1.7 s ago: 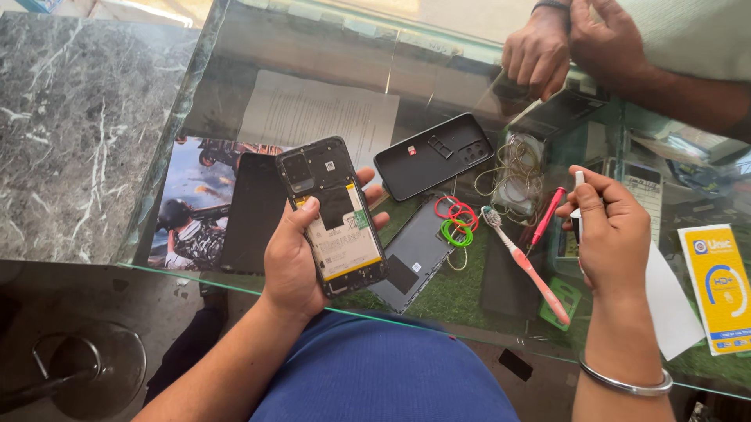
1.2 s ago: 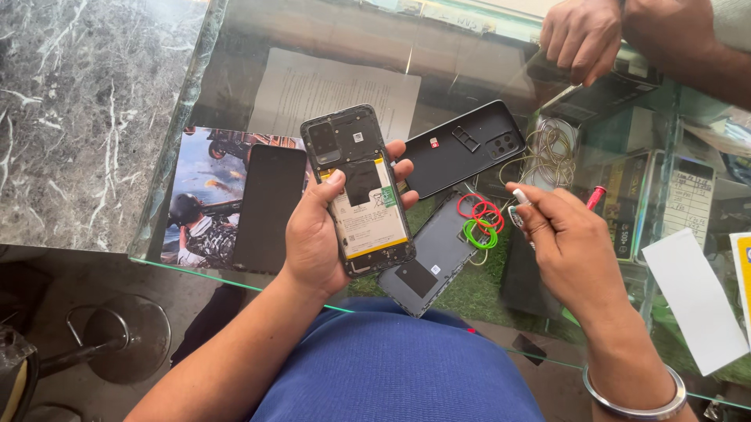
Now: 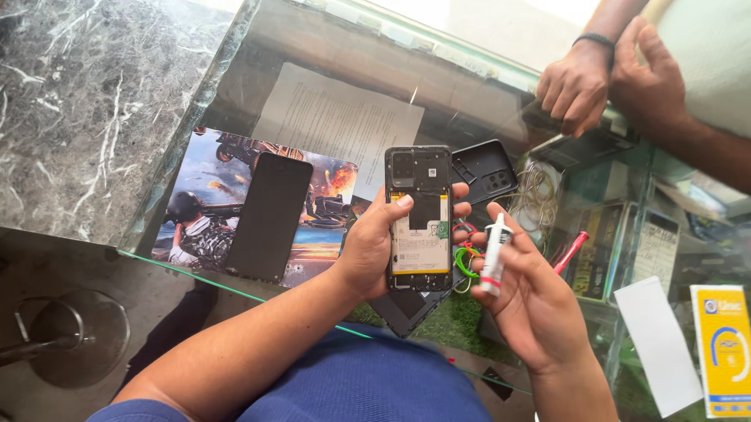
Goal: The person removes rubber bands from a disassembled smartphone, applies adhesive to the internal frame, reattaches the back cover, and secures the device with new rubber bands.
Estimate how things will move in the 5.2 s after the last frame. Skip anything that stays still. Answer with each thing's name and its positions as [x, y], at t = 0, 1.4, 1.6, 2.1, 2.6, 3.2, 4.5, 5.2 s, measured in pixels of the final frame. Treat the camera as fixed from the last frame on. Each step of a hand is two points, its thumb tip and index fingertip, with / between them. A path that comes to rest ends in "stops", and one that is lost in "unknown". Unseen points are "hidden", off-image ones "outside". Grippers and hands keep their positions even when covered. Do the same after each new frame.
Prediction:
white glue tube: [494, 258] [450, 185] [451, 177] [461, 165] [477, 165] [491, 167] [493, 189] [491, 212]
left hand: [409, 198]/[433, 171] [356, 165]/[444, 167] [359, 167]/[445, 166] [364, 168]/[445, 164] [366, 167]/[446, 165] [358, 167]/[441, 165] [346, 164]/[434, 161] [338, 164]/[430, 154]
right hand: [521, 256]/[500, 212] [448, 189]/[449, 174] [451, 181]/[453, 168] [460, 167]/[465, 154] [478, 167]/[479, 154] [491, 168]/[496, 157] [496, 191]/[505, 180] [492, 211]/[500, 199]

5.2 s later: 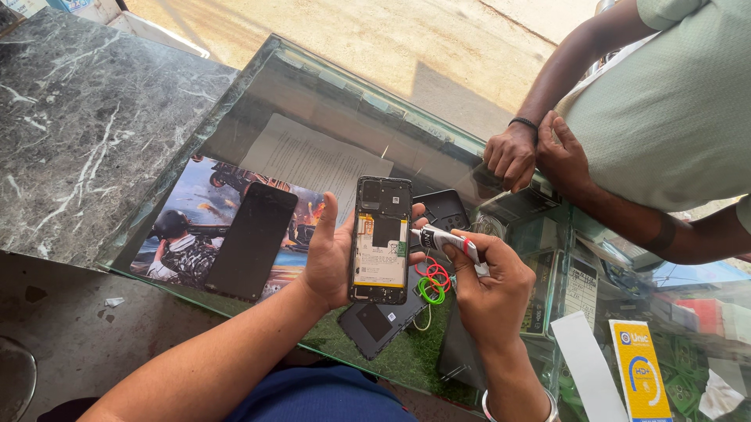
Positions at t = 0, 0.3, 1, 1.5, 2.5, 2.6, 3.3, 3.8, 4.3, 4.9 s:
opened smartphone: [381, 240] [379, 239] [375, 233] [372, 230] [373, 227] [374, 226] [378, 229] [381, 232] [383, 235] [388, 239]
white glue tube: [451, 244] [449, 251] [445, 271] [446, 286] [415, 301] [411, 300] [394, 297] [394, 286] [395, 267] [400, 250]
left hand: [323, 193]/[400, 193] [320, 192]/[396, 192] [312, 190]/[391, 186] [307, 188]/[388, 182] [314, 188]/[387, 180] [314, 188]/[387, 180] [321, 188]/[389, 182] [327, 189]/[394, 188] [330, 190]/[396, 188] [337, 194]/[402, 193]
right hand: [451, 243]/[458, 233] [452, 251]/[456, 242] [447, 271]/[453, 260] [444, 286]/[450, 275] [424, 300]/[427, 289] [423, 299]/[425, 288] [407, 300]/[409, 285] [404, 288]/[406, 273] [403, 266]/[410, 257] [412, 246]/[418, 240]

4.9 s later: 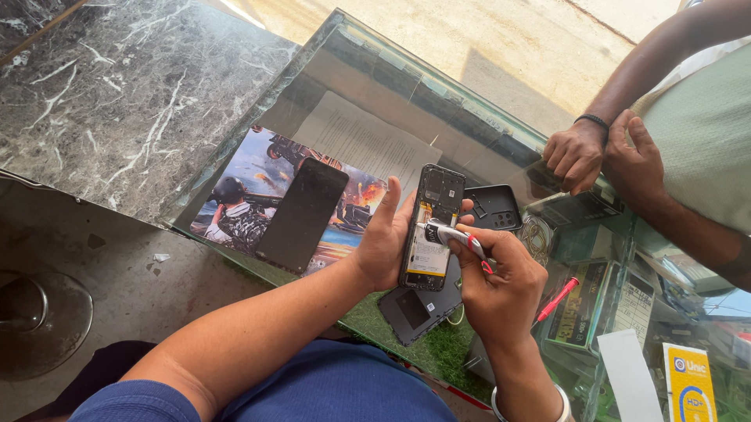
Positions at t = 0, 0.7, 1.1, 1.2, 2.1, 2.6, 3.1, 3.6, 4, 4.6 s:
opened smartphone: [432, 227] [433, 229] [433, 232] [434, 233] [406, 212] [398, 203] [399, 201] [402, 205] [410, 215] [420, 229]
white glue tube: [456, 238] [461, 222] [465, 212] [468, 208] [578, 296] stops
phone back cover: [419, 308] [419, 308] [419, 308] [419, 308] [419, 308] [420, 319] [428, 324] [515, 301] [599, 319] [495, 261]
left hand: [387, 176]/[451, 182] [387, 177]/[454, 186] [390, 180]/[454, 193] [391, 180]/[455, 192] [343, 161]/[432, 166] [329, 155]/[418, 152] [331, 155]/[417, 151] [336, 158]/[421, 158] [347, 163]/[434, 170] [372, 178]/[442, 184]
right hand: [458, 237]/[465, 232] [461, 224]/[464, 218] [464, 214]/[470, 206] [474, 214]/[480, 205] [450, 332]/[449, 295] [440, 313]/[390, 292] [445, 316]/[403, 300] [521, 316]/[535, 310] [583, 345]/[581, 328] [500, 309]/[510, 272]

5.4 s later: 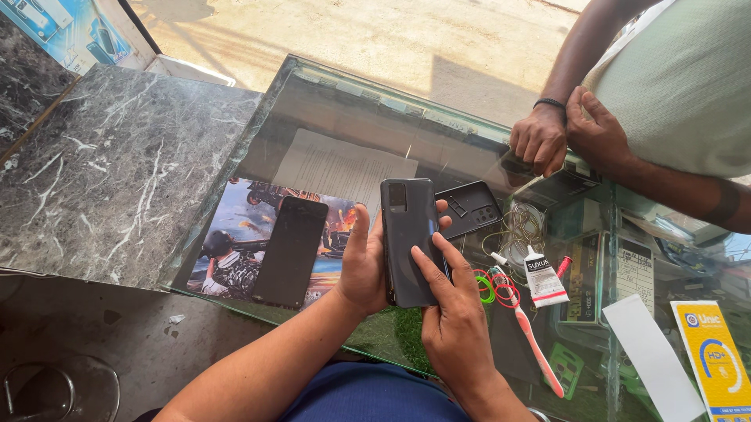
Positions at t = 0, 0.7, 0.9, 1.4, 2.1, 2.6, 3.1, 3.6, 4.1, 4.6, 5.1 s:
opened smartphone: [411, 243] [414, 249] [424, 258] [433, 283] [425, 277] [414, 263] [405, 253] [416, 277] [408, 276] [415, 274] [420, 252]
phone back cover: [413, 241] [416, 246] [425, 257] [434, 284] [426, 277] [415, 263] [406, 254] [417, 278] [409, 276] [417, 274] [421, 252]
green rubber band: hidden hidden hidden hidden hidden hidden hidden hidden [477, 262] [501, 225] [434, 257]
green rubber band bunch: [483, 288] [483, 288] [483, 288] [483, 288] [483, 288] [483, 288] [478, 286] [468, 267] [464, 278] [459, 265] [453, 253]
left hand: [354, 206]/[419, 192] [410, 240]/[428, 200] [417, 252]/[441, 213] [432, 274]/[442, 255] [421, 264]/[438, 235] [408, 247]/[427, 216] [400, 240]/[410, 210] [412, 259]/[428, 230] [409, 256]/[428, 228] [412, 260]/[425, 231] [413, 246]/[417, 214]
right hand: [436, 301]/[415, 250] [447, 308]/[423, 253] [469, 254]/[465, 221] [453, 223]/[455, 231] [461, 227]/[446, 214] [438, 285]/[469, 232] [465, 303]/[472, 292] [464, 266]/[460, 266] [504, 251]/[499, 265] [487, 238]/[496, 200] [417, 306]/[434, 247]

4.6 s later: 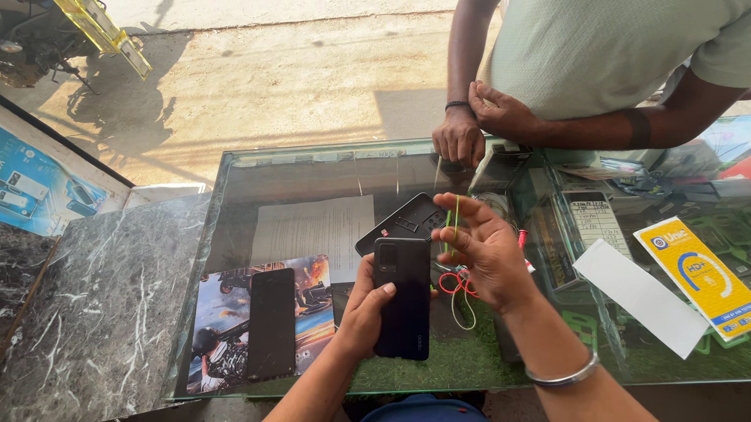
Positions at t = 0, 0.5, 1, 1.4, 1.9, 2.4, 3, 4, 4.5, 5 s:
opened smartphone: [401, 299] [395, 277] [385, 279] [395, 283] [405, 284] [398, 282] [379, 262] [410, 264] [392, 259] [374, 323]
phone back cover: [401, 299] [395, 277] [385, 279] [395, 283] [405, 284] [398, 282] [379, 262] [410, 264] [392, 259] [370, 323]
green rubber band: [454, 225] [408, 277] [388, 278] [401, 283] [414, 288] [406, 284] [387, 259] [396, 259] [400, 259] [398, 280]
green rubber band: hidden hidden hidden hidden hidden [416, 269] [466, 279] [422, 230] [369, 251] [372, 272]
green rubber band bunch: [419, 278] [412, 269] [405, 261] [413, 259] [423, 257] [388, 259] [361, 244] [380, 238] [384, 257] [387, 275]
left hand: [392, 287]/[396, 256] [387, 275]/[380, 245] [370, 268]/[375, 237] [379, 272]/[381, 241] [392, 274]/[378, 232] [392, 266]/[392, 270] [364, 254]/[370, 256] [412, 258]/[410, 243] [383, 252]/[387, 239] [366, 290]/[385, 288]
right hand: [445, 242]/[443, 205] [407, 329]/[406, 268] [421, 281]/[415, 257] [424, 263]/[420, 257] [438, 259]/[432, 258] [448, 258]/[440, 264] [446, 274]/[441, 247] [419, 253]/[415, 238] [433, 259]/[442, 235] [409, 273]/[397, 269]

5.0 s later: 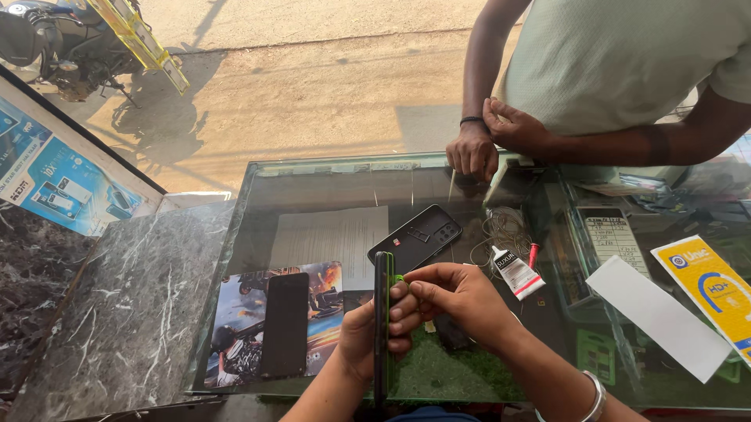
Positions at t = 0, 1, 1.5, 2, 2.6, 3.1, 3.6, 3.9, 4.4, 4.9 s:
opened smartphone: [383, 328] [396, 328] [412, 305] [425, 324] [426, 333] [411, 319] [417, 301] [405, 315] [404, 326] [383, 322]
phone back cover: [379, 328] [396, 328] [412, 305] [425, 324] [426, 333] [411, 319] [417, 301] [405, 315] [404, 326] [383, 322]
green rubber band: [407, 288] [402, 326] [417, 327] [433, 328] [441, 329] [414, 319] [423, 300] [409, 312] [405, 326] [385, 322]
green rubber band: [382, 278] [385, 316] [406, 313] [429, 311] [432, 312] [400, 298] [403, 301] [391, 307] [389, 319] [370, 314]
green rubber band: hidden [417, 250] [462, 270] [444, 313] [449, 312] [424, 269] [412, 249] [408, 256] [416, 270] [397, 268]
green rubber band bunch: [395, 281] [389, 280] [386, 280] [413, 284] [410, 285] [385, 269] hidden hidden hidden [456, 271]
left hand: [376, 296]/[394, 295] [404, 306]/[417, 299] [403, 315]/[404, 290] [428, 335]/[420, 310] [432, 334]/[421, 315] [418, 297]/[416, 280] [405, 293]/[416, 276] [394, 300]/[422, 288] [393, 306]/[426, 302] [372, 307]/[409, 290]
right hand: [419, 282]/[408, 278] [471, 246]/[447, 265] [514, 278]/[456, 245] [428, 269]/[439, 289] [439, 263]/[449, 280] [452, 282]/[461, 280] [437, 288]/[443, 257] [445, 278]/[423, 280] [437, 290]/[415, 306] [521, 228]/[499, 237]

